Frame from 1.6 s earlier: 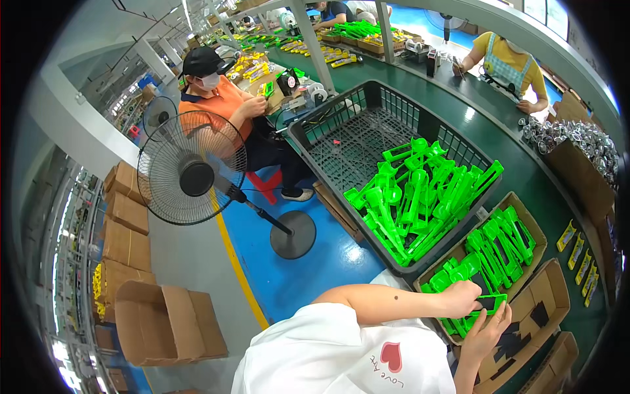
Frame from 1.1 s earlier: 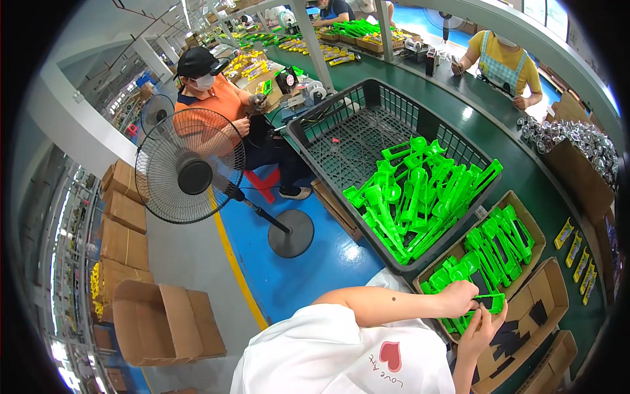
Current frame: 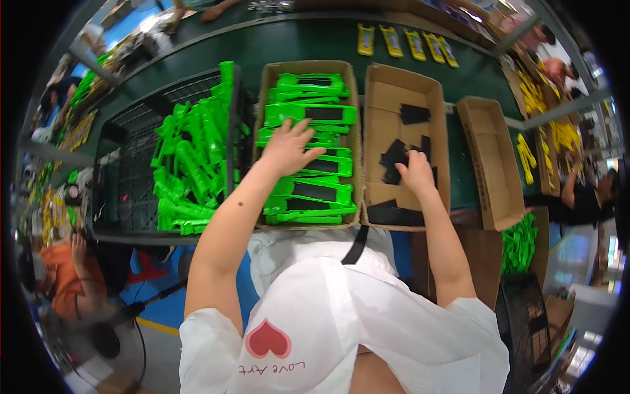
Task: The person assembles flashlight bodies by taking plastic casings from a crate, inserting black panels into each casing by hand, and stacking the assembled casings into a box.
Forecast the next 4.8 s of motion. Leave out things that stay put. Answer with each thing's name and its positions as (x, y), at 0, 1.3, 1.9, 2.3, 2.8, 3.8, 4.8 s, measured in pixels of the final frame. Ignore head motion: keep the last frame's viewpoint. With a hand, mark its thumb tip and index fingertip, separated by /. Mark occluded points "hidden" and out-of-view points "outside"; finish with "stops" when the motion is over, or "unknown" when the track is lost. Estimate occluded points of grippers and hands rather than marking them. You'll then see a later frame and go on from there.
green plastic flashlight casing: hidden hidden (223, 146) (223, 147) (204, 136) (308, 200) (323, 199)
black rectangular panel: hidden (389, 141) (393, 132) (363, 146) (337, 153) (324, 195) (335, 197)
left hand: (321, 151)/(310, 130) (231, 150)/(217, 128) (229, 140)/(222, 135) (217, 153)/(223, 125) (196, 172)/(198, 165) (289, 201)/(292, 195) (323, 205)/(314, 201)
right hand: (398, 166)/(409, 156) (386, 149)/(393, 145) (393, 137)/(395, 135) (367, 159)/(368, 154) (352, 158)/(348, 156) (340, 191)/(345, 198) (332, 205)/(351, 186)

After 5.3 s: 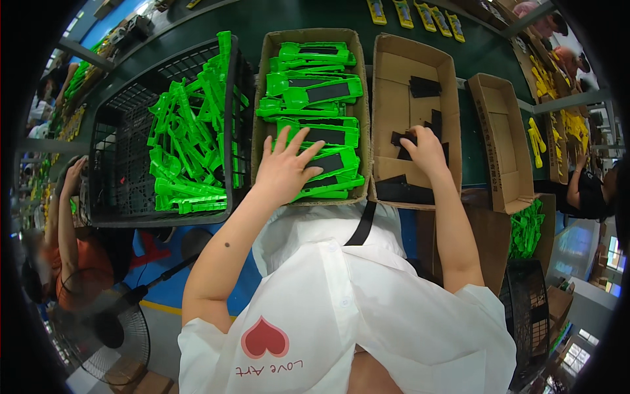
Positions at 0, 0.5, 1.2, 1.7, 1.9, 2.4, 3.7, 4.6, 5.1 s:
green plastic flashlight casing: (317, 94) (312, 91) (284, 117) stops
black rectangular panel: (328, 93) (323, 88) (288, 116) stops
green plastic flashlight casing: (315, 166) (307, 150) stops
black rectangular panel: (326, 164) (315, 152) stops
green plastic flashlight casing: hidden hidden hidden hidden (225, 139) (235, 148) (235, 149) (231, 150) (310, 160)
black rectangular panel: (404, 141) (403, 131) (407, 130) (408, 128) (407, 127) (409, 127) (408, 126) (340, 127) (327, 150)
left hand: (315, 171)/(319, 143) (310, 126)/(322, 118) (215, 143)/(219, 138) (213, 118)/(210, 114) (216, 119)/(211, 119) (236, 135)/(224, 121) (237, 141)/(228, 127) (226, 157)/(230, 136) (293, 174)/(292, 151)
right hand: (403, 141)/(412, 131) (402, 136)/(412, 128) (405, 135)/(416, 131) (404, 135)/(415, 131) (405, 135)/(416, 130) (405, 134)/(416, 131) (405, 134)/(416, 131) (341, 129)/(339, 122) (335, 144)/(338, 142)

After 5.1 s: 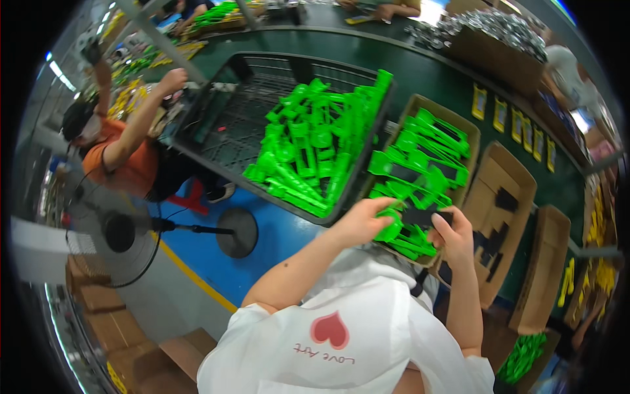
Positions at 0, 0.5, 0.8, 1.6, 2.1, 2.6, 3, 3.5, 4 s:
green plastic flashlight casing: (399, 171) (399, 171) (399, 171) (399, 171) (399, 171) (399, 171) (403, 175) (407, 179) (410, 187)
green plastic flashlight casing: (408, 219) (408, 229) (397, 225) (416, 230) (419, 228) (416, 231) (409, 191) (418, 196) (422, 209)
black rectangular panel: (425, 218) (418, 232) (410, 226) (422, 231) (425, 232) (427, 236) (416, 197) (426, 202) (430, 212)
left hand: (391, 222)/(398, 204) (390, 228)/(395, 220) (383, 221)/(386, 218) (406, 232)/(401, 222) (408, 236)/(401, 229) (429, 243)/(412, 229) (415, 202)/(420, 168) (398, 181)/(393, 145) (418, 231)/(414, 223)
right hand: (434, 216)/(435, 216) (434, 234)/(434, 241) (424, 228)/(431, 242) (436, 230)/(445, 238) (433, 232)/(443, 236) (421, 253)/(439, 229) (478, 242)/(490, 241) stops

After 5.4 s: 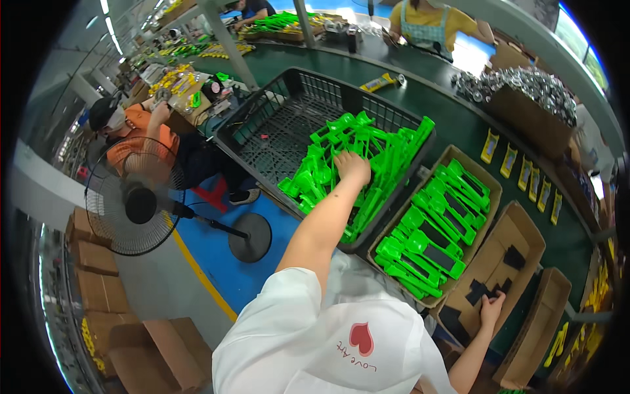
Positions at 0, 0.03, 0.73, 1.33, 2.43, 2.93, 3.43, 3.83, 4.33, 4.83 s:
green plastic flashlight casing: hidden hidden (374, 154) (395, 164) (425, 267) (425, 263) (425, 269) (437, 263) (458, 233) (459, 254)
black rectangular panel: hidden hidden hidden (480, 274) (436, 271) (435, 267) (433, 272) (445, 269) (466, 239) (467, 261)
left hand: (368, 156)/(353, 145) (367, 163)/(351, 153) (370, 163)/(365, 155) (374, 181)/(382, 179) (415, 253)/(419, 252) (415, 256)/(419, 254) (422, 272)/(413, 261) (448, 276)/(433, 260) (471, 244)/(456, 230) (469, 260)/(463, 254)
right hand: (483, 298)/(496, 291) (483, 299)/(496, 293) (490, 288)/(501, 287) (483, 279)/(479, 285) (448, 280)/(445, 282) (442, 274)/(450, 285) (439, 275)/(448, 274) (441, 275)/(456, 270) (479, 277)/(486, 266) (462, 268)/(477, 261)

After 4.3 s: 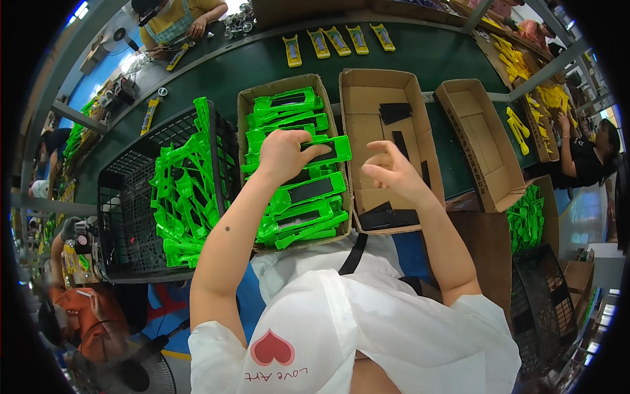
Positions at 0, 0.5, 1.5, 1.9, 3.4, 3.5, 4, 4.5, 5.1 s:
green plastic flashlight casing: (307, 154) (324, 172) (316, 170) (307, 197) stops
black rectangular panel: (319, 152) (337, 170) (324, 180) (316, 194) (310, 194) stops
green plastic flashlight casing: hidden hidden hidden hidden (199, 201) (202, 203) (218, 177) (258, 180) (300, 210)
black rectangular panel: hidden hidden hidden hidden hidden hidden (337, 161) (297, 179) (317, 199)
left hand: (328, 151)/(303, 153) (337, 167)/(326, 168) (323, 169)/(325, 152) (315, 191)/(298, 169) (181, 183)/(182, 179) (178, 185)/(174, 180) (219, 212)/(230, 200) (257, 215)/(279, 203) (288, 220)/(288, 207)
right hand: (365, 168)/(368, 149) (337, 181)/(347, 160) (342, 206)/(342, 199) (329, 146)/(319, 127) (395, 141)/(394, 138) (396, 143)/(395, 138) (336, 163)/(333, 154) (292, 181)/(293, 173) (329, 194)/(333, 193)

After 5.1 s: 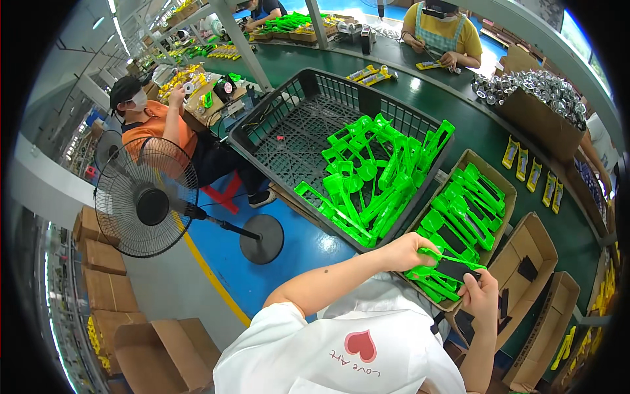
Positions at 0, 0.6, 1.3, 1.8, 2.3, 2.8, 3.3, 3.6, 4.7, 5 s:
green plastic flashlight casing: (445, 266) (438, 262) (445, 260) (484, 190) (482, 186) (478, 180) stops
black rectangular panel: (457, 270) (447, 264) (449, 267) (491, 194) (487, 189) (482, 182) stops
green plastic flashlight casing: hidden hidden hidden hidden hidden hidden (390, 182) (402, 131) (444, 268) (451, 268)
black rectangular panel: (504, 302) (504, 302) (504, 302) (504, 302) (497, 298) (494, 300) (499, 299) (494, 283) (453, 274) (460, 270)
left hand: (433, 263)/(440, 256) (425, 257)/(428, 255) (433, 265)/(428, 257) (476, 200)/(486, 192) (479, 196)/(488, 187) (392, 149)/(389, 141) (386, 181)/(398, 176) (378, 146)/(377, 129) (438, 262)/(441, 262) (439, 259)/(442, 260)
right hand: (466, 275)/(466, 276) (455, 266)/(456, 276) (454, 268)/(465, 270) (484, 282)/(490, 272) (490, 305)/(500, 305) (490, 302)/(498, 302) (496, 302)/(498, 306) (492, 290)/(493, 290) (462, 277)/(471, 282) (468, 278)/(482, 279)

